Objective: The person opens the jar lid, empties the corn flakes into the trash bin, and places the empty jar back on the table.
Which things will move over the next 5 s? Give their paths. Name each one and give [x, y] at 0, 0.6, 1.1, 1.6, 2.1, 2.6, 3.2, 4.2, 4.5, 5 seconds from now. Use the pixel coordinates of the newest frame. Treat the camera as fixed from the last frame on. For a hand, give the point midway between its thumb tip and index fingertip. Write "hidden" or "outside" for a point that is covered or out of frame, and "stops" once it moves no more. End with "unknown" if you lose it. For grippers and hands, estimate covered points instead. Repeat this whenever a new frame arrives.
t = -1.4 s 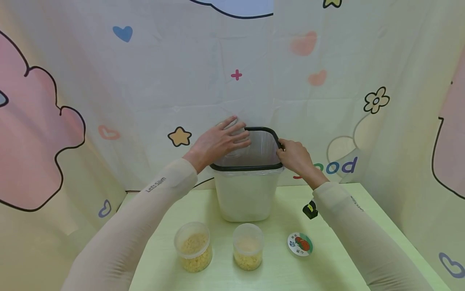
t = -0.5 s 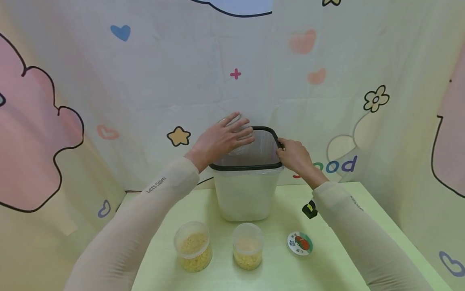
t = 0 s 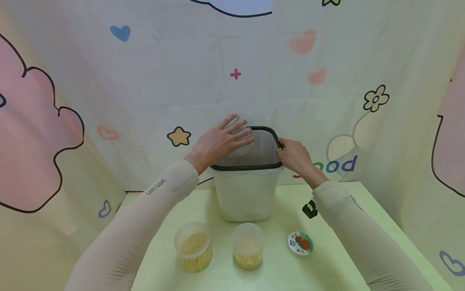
empty clear plastic jar: [237, 145] [237, 142] [234, 141] [233, 138] [230, 136] [228, 135] [226, 143] [226, 171] [228, 181] [238, 200]
left hand: [238, 142] [236, 139] [232, 136] [232, 135] [229, 134] [223, 134] [221, 144] [222, 171] [225, 180] [235, 196]
right hand: [277, 143] [277, 143] [277, 143] [276, 141] [277, 141] [273, 140] [270, 148] [272, 176] [274, 185] [280, 198]

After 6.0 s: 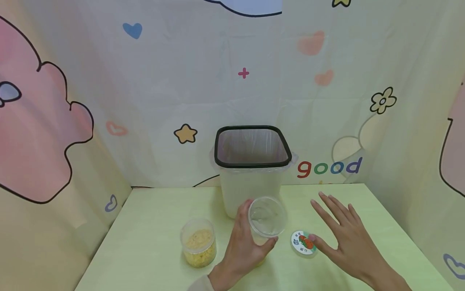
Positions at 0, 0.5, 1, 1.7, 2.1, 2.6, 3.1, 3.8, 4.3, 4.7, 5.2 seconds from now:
empty clear plastic jar: [266, 220] [280, 225] [292, 230] [300, 237] [300, 241] [301, 242] [300, 240] stops
round lid with colorful label: [304, 243] [304, 243] [304, 243] [304, 243] [304, 243] [304, 241] [308, 238] [311, 237] stops
left hand: [265, 214] [277, 220] [290, 225] [296, 232] [295, 237] [294, 238] [295, 237] [294, 237] [294, 239] [294, 239] [297, 235]
right hand: [308, 215] [314, 222] [323, 227] [330, 232] [331, 234] [329, 234] stops

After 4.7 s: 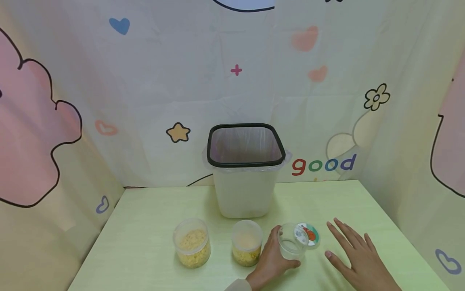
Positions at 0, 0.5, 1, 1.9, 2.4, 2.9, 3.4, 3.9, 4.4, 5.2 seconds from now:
left hand: [288, 238] [291, 233] [294, 224] [284, 215] [278, 222] [268, 225] [258, 228] [251, 228] [244, 229] [249, 234]

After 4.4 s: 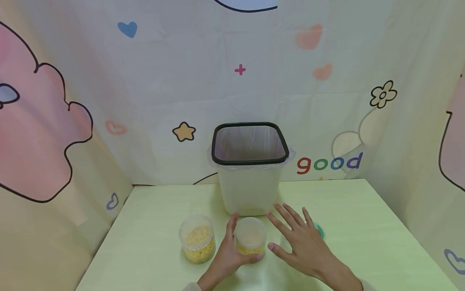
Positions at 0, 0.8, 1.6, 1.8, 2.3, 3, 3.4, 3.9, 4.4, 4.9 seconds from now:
small clear jar of corn flakes: [250, 242] [250, 241] [250, 232] [250, 231] stops
translucent white screw lid: [250, 232] [250, 232] [254, 224] [255, 223] [255, 221] [256, 218] [256, 219] [256, 220] [256, 226] [258, 223]
left hand: [248, 227] [253, 231] [255, 222] [255, 219] stops
right hand: [267, 223] [263, 222] [248, 216] [246, 214] [242, 213] [244, 212] [243, 212] [242, 215] [244, 225] [247, 214]

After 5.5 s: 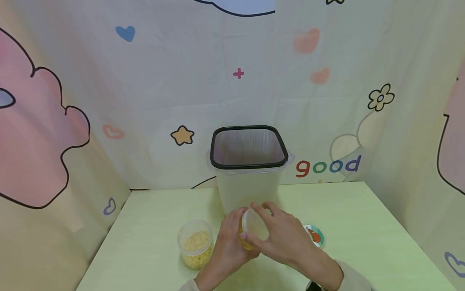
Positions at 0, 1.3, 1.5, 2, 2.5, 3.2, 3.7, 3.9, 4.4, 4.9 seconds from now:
right hand: [247, 214] [248, 211] [248, 210] [246, 217] [251, 229] [246, 205] [245, 212] [245, 217] [248, 226] [247, 205]

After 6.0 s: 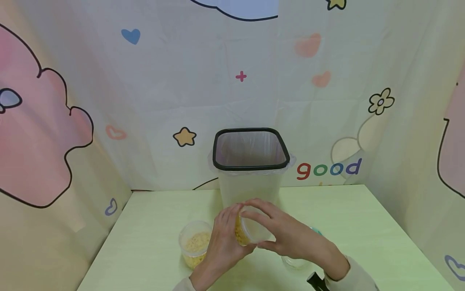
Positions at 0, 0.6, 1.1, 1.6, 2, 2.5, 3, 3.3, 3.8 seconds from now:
right hand: [250, 225] [248, 209] [247, 215] [250, 225] [247, 209] [248, 211] [246, 221] [246, 223] [245, 202]

